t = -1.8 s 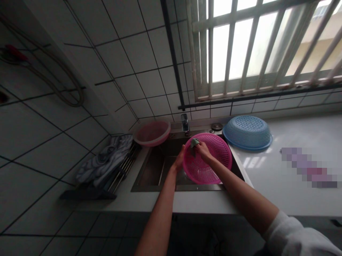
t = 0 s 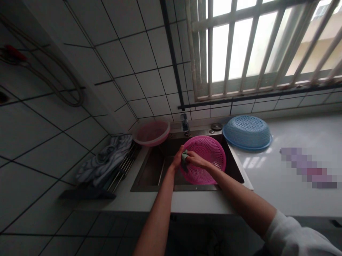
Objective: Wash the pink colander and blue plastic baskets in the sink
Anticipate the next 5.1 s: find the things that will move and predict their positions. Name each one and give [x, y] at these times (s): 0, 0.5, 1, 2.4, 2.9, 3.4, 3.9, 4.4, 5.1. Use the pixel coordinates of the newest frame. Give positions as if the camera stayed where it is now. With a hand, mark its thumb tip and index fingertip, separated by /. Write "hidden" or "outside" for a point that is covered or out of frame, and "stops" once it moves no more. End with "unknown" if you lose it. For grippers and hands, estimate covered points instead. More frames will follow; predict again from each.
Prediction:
green scouring pad: [184, 158] [189, 151] [193, 147] [186, 155] [185, 161] [190, 150] [193, 145] stops
right hand: [188, 156]/[187, 157] [190, 152]/[190, 153] [192, 149]/[192, 150] [189, 157]/[187, 158] [188, 161]/[188, 161] [191, 150]/[190, 151] [193, 146]/[192, 147] stops

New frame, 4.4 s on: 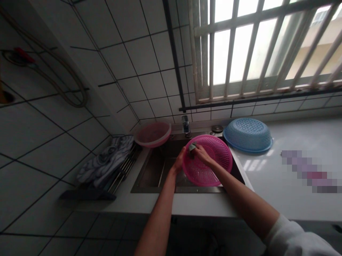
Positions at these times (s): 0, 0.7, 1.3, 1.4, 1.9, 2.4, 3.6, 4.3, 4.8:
green scouring pad: [192, 149] [193, 149] [187, 162] [187, 163] [189, 153] [191, 152] [188, 160] [186, 160] [186, 162]
right hand: [193, 151]/[192, 152] [194, 149]/[194, 150] [191, 162]/[188, 162] [190, 163]/[188, 164] [192, 153]/[191, 154] [192, 151]/[190, 151] [190, 159]/[189, 160] stops

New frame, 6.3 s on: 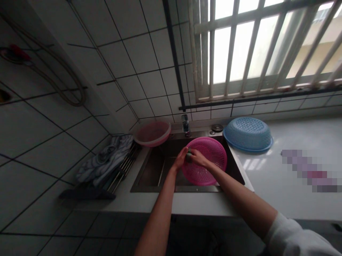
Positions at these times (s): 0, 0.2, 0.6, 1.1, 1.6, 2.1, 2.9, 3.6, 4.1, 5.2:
green scouring pad: [189, 156] [188, 156] [187, 160] [192, 153] [187, 161] [186, 163] [189, 155] [189, 155] [192, 151] [191, 153]

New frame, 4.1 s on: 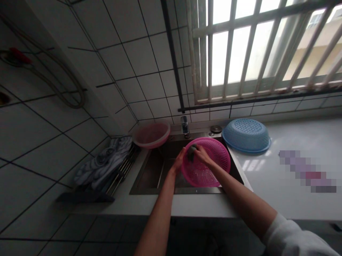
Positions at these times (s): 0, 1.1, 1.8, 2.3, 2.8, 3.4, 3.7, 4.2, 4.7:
green scouring pad: [191, 152] [191, 155] [186, 160] [186, 162] [190, 154] [189, 155] [188, 156] [189, 154] [187, 157]
right hand: [191, 153]/[189, 154] [190, 154]/[189, 155] [187, 159]/[187, 161] [186, 161]/[185, 161] [190, 154]/[189, 155] [190, 156]/[189, 154] [189, 159]/[187, 157] [190, 157]/[188, 153] [188, 158]/[186, 156]

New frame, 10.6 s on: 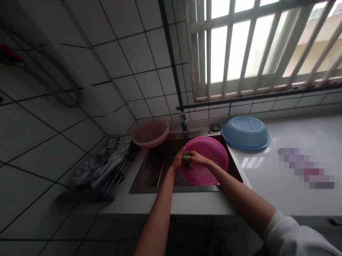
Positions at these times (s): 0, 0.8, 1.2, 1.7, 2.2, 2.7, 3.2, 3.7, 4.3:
green scouring pad: [185, 159] [187, 156] [189, 155] [185, 161] [189, 154] [191, 150] [184, 162] [187, 157] [187, 155]

